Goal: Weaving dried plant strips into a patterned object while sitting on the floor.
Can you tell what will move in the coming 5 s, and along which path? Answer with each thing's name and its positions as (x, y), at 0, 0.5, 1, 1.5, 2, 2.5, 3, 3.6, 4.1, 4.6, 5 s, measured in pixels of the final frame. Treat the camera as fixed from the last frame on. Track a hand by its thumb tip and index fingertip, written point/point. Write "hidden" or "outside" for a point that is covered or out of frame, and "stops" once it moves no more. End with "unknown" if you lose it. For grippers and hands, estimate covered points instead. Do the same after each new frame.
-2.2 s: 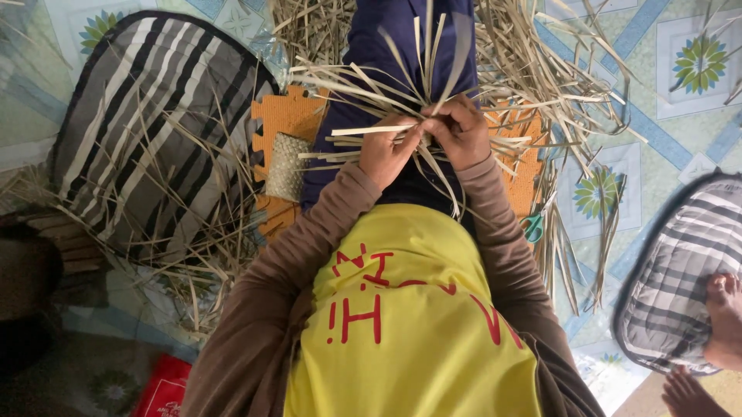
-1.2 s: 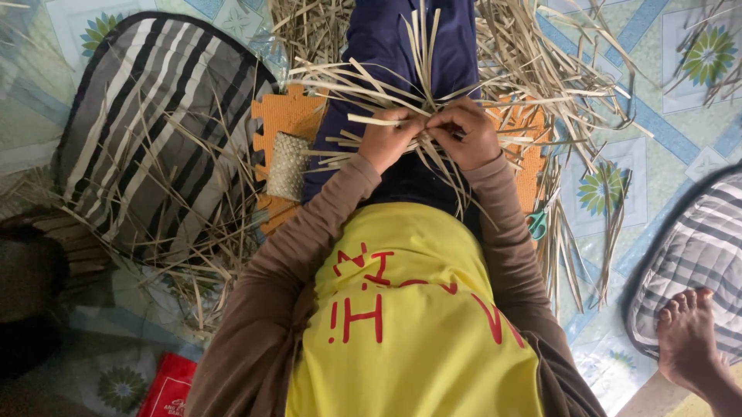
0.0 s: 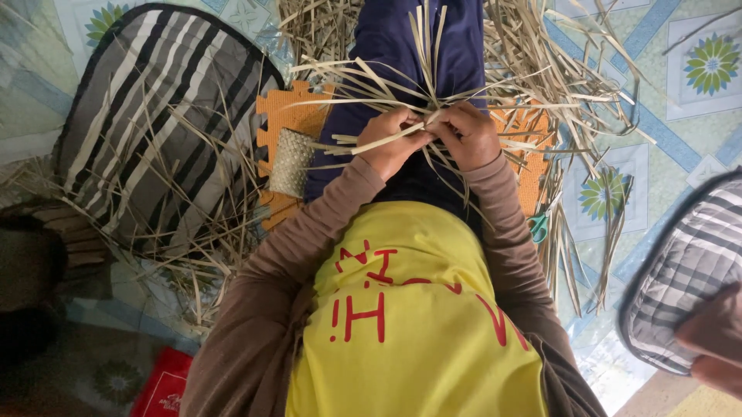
left hand: (426, 135)/(419, 125) (429, 132)/(419, 128) (430, 128)/(444, 115) (421, 121)/(417, 106) (422, 117)/(413, 109) (394, 125)/(397, 123) (426, 125)/(423, 122) (431, 126)/(424, 130) (433, 132)/(434, 125) (433, 138)/(422, 132) (423, 140)/(425, 126)
right hand: (432, 119)/(432, 118) (432, 120)/(423, 116) (434, 128)/(430, 123) (437, 140)/(438, 145) (422, 145)/(434, 122) (428, 138)/(435, 127) (431, 119)/(437, 113) (442, 135)/(438, 143) (436, 131)/(436, 140) (431, 126)/(433, 125) (431, 122)/(427, 119)

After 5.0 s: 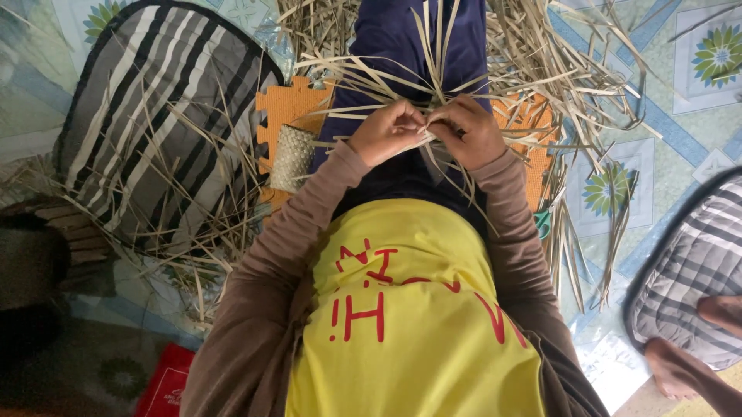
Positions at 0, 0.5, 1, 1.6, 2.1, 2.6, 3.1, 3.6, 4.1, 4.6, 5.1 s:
partly woven piece of dried strips with loose ends: (432, 116) (431, 116) (429, 115) (430, 114) (433, 116) (432, 117) (432, 114) (432, 108) (437, 113) (442, 102) (443, 98)
left hand: (424, 136)/(426, 122) (431, 131)/(423, 119) (428, 136)/(421, 114) (411, 113)/(413, 99) (424, 139)/(427, 100) (433, 133)/(425, 104) (428, 131)/(419, 102) (431, 132)/(422, 100) (429, 123)/(420, 97) (429, 109)/(429, 85) (433, 102)/(435, 77)
right hand: (432, 118)/(428, 115) (437, 118)/(434, 117) (433, 120)/(427, 123) (424, 132)/(419, 129) (443, 123)/(441, 123) (442, 126)/(444, 120) (438, 126)/(433, 122) (421, 119)/(428, 115) (438, 127)/(440, 132) (447, 127)/(448, 122) (444, 111)/(445, 104)

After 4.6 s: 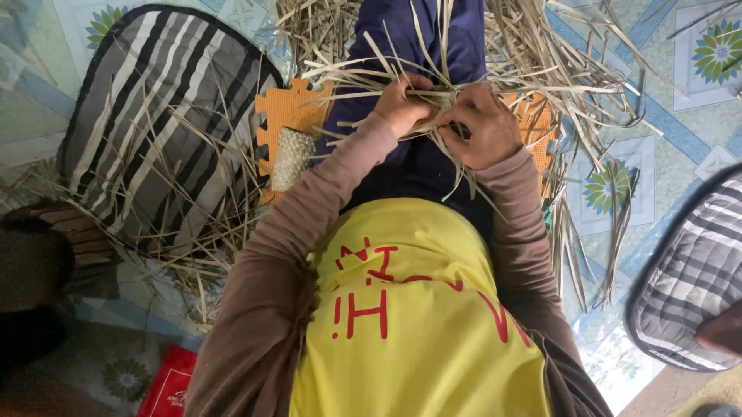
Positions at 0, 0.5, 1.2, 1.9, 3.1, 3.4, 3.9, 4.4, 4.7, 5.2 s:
left hand: (429, 111)/(428, 88) (432, 105)/(433, 79) (429, 113)/(421, 116) (442, 115)/(439, 114) (436, 111)/(435, 105) (434, 111)/(432, 107) (433, 119)/(436, 114) (426, 116)/(422, 114) (426, 116)/(422, 113) (434, 119)/(428, 102)
right hand: (445, 129)/(447, 124) (443, 113)/(444, 106) (445, 108)/(446, 106) (444, 111)/(442, 109) (469, 126)/(458, 106) (448, 138)/(456, 113) (441, 110)/(448, 98) (449, 118)/(451, 115) (444, 136)/(444, 135) (438, 140)/(451, 136)

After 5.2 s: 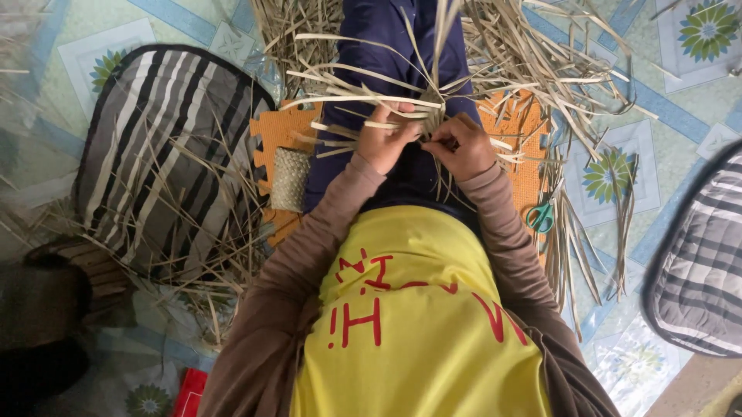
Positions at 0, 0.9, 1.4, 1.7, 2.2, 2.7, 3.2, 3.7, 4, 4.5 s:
partly woven piece of dried strips with loose ends: (431, 114) (425, 119) (407, 140) (399, 144) (403, 139) (405, 140) (405, 145) (404, 149) (409, 150) (413, 144)
left hand: (418, 125)/(410, 110) (427, 113)/(416, 115) (407, 136)/(406, 135) (342, 123)/(339, 130) (393, 136)/(390, 133) (397, 135)/(397, 134) (398, 141)/(398, 138) (393, 147)/(390, 146) (399, 155)/(393, 152) (402, 135)/(402, 134)
right hand: (423, 145)/(435, 139) (415, 157)/(429, 142) (403, 153)/(415, 150) (398, 157)/(409, 155) (401, 156)/(411, 156) (411, 154)/(423, 161) (407, 160)/(421, 164) (490, 170)/(487, 170) (585, 44)/(598, 38) (410, 170)/(457, 96)

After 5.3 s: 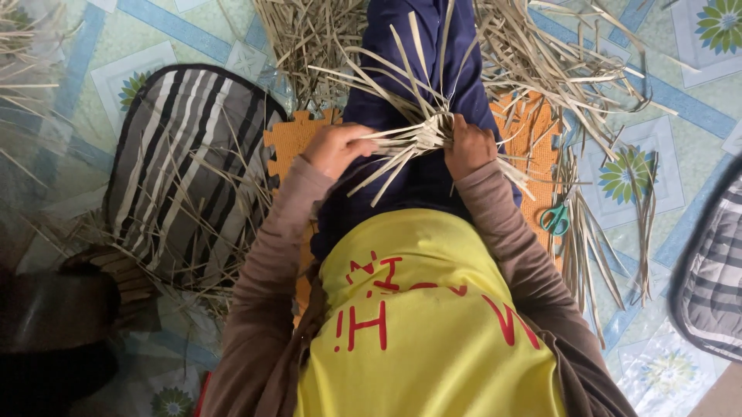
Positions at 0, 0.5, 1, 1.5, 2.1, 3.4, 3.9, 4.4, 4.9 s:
partly woven piece of dried strips with loose ends: (434, 133) (438, 128) (439, 130) (435, 135) (425, 134) (417, 131) (420, 129) (422, 118) (417, 120)
left hand: (379, 147)/(379, 136) (436, 216)/(431, 190) (365, 88)/(295, 65) (245, 103)/(142, 90) (416, 123)/(398, 131) (409, 113)/(401, 131) (412, 113)/(398, 132) (417, 120)/(401, 128) (423, 119)/(402, 122)
right hand: (450, 139)/(455, 120) (453, 133)/(463, 112) (456, 140)/(458, 121) (440, 154)/(451, 125) (432, 170)/(453, 104) (418, 117)/(447, 126) (439, 152)/(457, 153) (427, 128)/(444, 98) (420, 141)/(420, 122)

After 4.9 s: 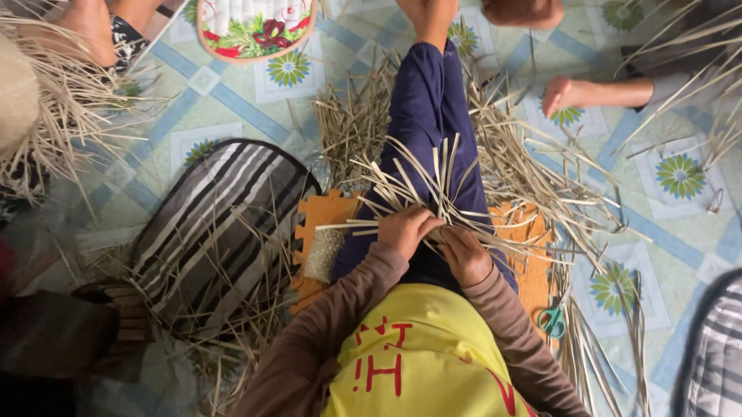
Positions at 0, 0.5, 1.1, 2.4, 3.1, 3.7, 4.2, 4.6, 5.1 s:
partly woven piece of dried strips with loose ends: (438, 225) (440, 222) (447, 241) (443, 242) stops
left hand: (443, 224)/(426, 224) (441, 218)/(431, 217) (447, 236)/(436, 235) (447, 233)/(433, 239) (444, 224)/(439, 233) (431, 217)/(433, 225) (445, 212)/(429, 238) (443, 210)/(425, 236) (427, 214)/(433, 230)
right hand: (439, 243)/(440, 227) (438, 244)/(439, 233) (431, 274)/(436, 269) (423, 249)/(457, 218) (412, 274)/(451, 221) (414, 277)/(461, 222) (415, 277)/(456, 235) (415, 278)/(451, 237) (417, 271)/(444, 248)

